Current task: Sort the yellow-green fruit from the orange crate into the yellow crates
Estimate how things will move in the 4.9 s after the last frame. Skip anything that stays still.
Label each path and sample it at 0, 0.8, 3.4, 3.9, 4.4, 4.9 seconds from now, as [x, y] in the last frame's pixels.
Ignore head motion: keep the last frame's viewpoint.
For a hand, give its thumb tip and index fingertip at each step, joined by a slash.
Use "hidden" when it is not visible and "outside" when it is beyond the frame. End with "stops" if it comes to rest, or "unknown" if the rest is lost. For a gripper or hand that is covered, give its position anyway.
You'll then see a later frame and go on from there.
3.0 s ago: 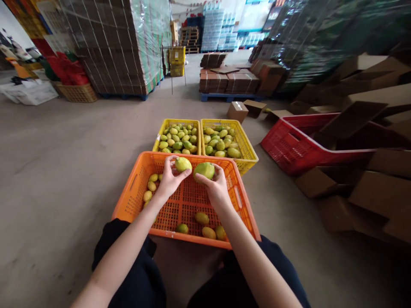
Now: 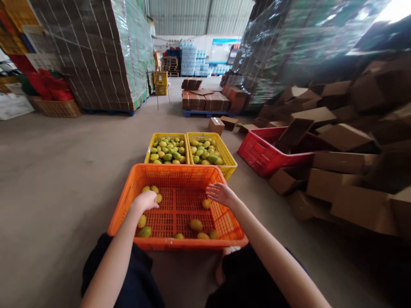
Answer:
green and yellow fruit: [179, 236] [179, 236] [183, 206] [181, 183] [187, 183] [187, 185]
large yellow-green fruit: hidden hidden [226, 197] [210, 186] [208, 181] [207, 182]
right hand: [215, 185]/[213, 182] [216, 195]/[215, 189] [227, 187]/[227, 190] [204, 186]/[207, 182] [201, 185]/[206, 174] [200, 186]/[205, 175]

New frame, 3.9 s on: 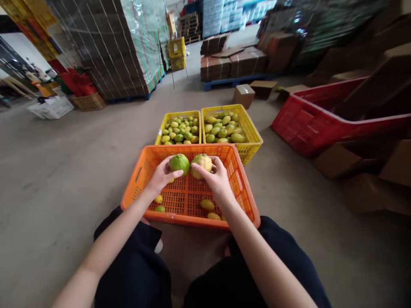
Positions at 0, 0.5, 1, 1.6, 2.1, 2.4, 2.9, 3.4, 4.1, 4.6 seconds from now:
left hand: [183, 171]/[180, 160] [190, 174]/[179, 156] [190, 176]/[179, 158] [191, 175]/[179, 158] [190, 176]/[180, 158] [182, 165]/[180, 155] [168, 152]/[180, 156] [166, 154]/[177, 152] [168, 157]/[173, 155] [171, 163]/[177, 159]
right hand: [192, 165]/[201, 161] [190, 165]/[199, 152] [189, 166]/[199, 153] [190, 166]/[199, 154] [189, 165]/[199, 154] [191, 163]/[201, 155] [205, 154]/[198, 158] [206, 155]/[198, 159] [204, 156]/[196, 160] [200, 155]/[193, 162]

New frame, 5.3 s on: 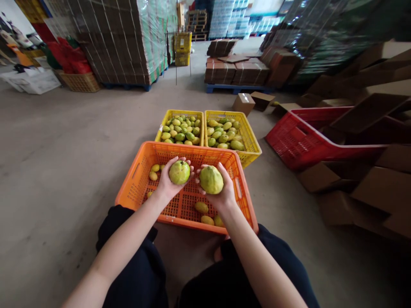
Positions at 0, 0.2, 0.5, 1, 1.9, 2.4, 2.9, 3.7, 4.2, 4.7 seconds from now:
green and yellow fruit: [179, 173] [179, 174] [181, 171] [183, 165] [181, 166] [178, 165] [176, 171] [177, 172] [176, 170] [156, 164]
large yellow-green fruit: [211, 180] [210, 184] [209, 181] [207, 174] [205, 174] [207, 174] [211, 178] [213, 179] [210, 179] [190, 180]
left hand: [179, 159]/[182, 160] [179, 159]/[181, 162] [177, 155]/[178, 156] [177, 158]/[181, 150] [175, 157]/[178, 153] [173, 157]/[184, 154] [171, 159]/[174, 156] [172, 162]/[175, 155] [172, 162]/[174, 153] [149, 158]/[153, 148]
right hand: [216, 162]/[202, 167] [214, 167]/[201, 170] [215, 164]/[201, 168] [212, 165]/[205, 164] [212, 165]/[206, 164] [214, 165]/[208, 163] [218, 164]/[211, 163] [216, 165]/[212, 164] [212, 168]/[207, 166] [196, 139]/[193, 141]

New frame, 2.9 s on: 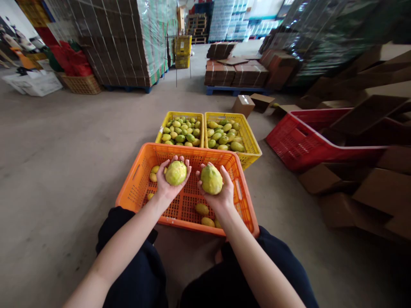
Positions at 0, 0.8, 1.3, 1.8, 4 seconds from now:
green and yellow fruit: [176, 173] [177, 174] [176, 171] [156, 165] hidden
large yellow-green fruit: [211, 180] [213, 181] [210, 180] [190, 182] hidden
left hand: [171, 161]/[174, 158] [172, 163]/[175, 157] [172, 163]/[175, 155] [149, 159]/[153, 150] unknown
right hand: [218, 165]/[211, 164] [216, 167]/[212, 166] [212, 169]/[207, 168] [196, 141]/[192, 142] [192, 215]/[192, 211]

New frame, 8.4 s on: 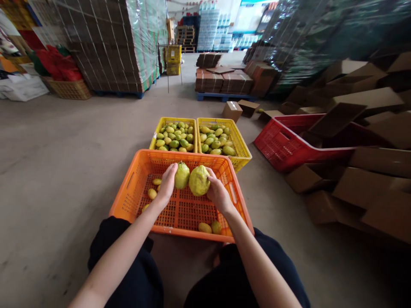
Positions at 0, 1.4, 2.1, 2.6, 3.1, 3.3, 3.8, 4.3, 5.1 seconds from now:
bright green fruit: [182, 175] [182, 178] [178, 177] [178, 176] [174, 173] [175, 174] [174, 175] [176, 180] [176, 182]
left hand: [177, 163]/[180, 164] [176, 165]/[182, 167] [173, 165]/[182, 161] [173, 164]/[183, 164] [166, 166]/[176, 165] [168, 167]/[178, 166] [167, 162]/[175, 162] [173, 163]/[180, 166] [173, 166]/[181, 168]
right hand: [207, 175]/[195, 169] [211, 168]/[200, 174] [208, 171]/[201, 169] [207, 172]/[202, 170] [206, 172]/[203, 170] [206, 169]/[203, 171] [209, 167]/[203, 167] [191, 177]/[194, 174] [184, 189]/[194, 177]

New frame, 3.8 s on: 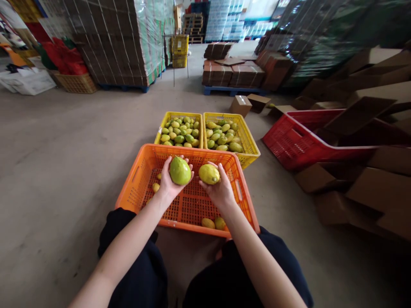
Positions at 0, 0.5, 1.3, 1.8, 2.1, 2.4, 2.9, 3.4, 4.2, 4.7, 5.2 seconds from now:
yellow oval fruit: [209, 174] [204, 175] [202, 177] [203, 177] [203, 177] [203, 177] [203, 177] [201, 177] [202, 175] [207, 171] [206, 175]
left hand: [173, 157]/[181, 157] [180, 158]/[187, 162] [179, 161]/[188, 163] [181, 162]/[190, 164] [182, 162]/[190, 164] [182, 163]/[190, 164] [182, 163]/[189, 164] [181, 162]/[187, 163] [176, 159]/[181, 163] [177, 157]/[183, 157] [175, 156]/[183, 157]
right hand: [216, 163]/[210, 163] [198, 173]/[200, 170] [190, 185]/[201, 173] [189, 184]/[201, 173] [189, 184]/[201, 173] [189, 184]/[201, 173] [189, 184]/[201, 173] [188, 183]/[200, 174] [191, 178]/[203, 172] [214, 164]/[208, 163] [215, 164]/[204, 164]

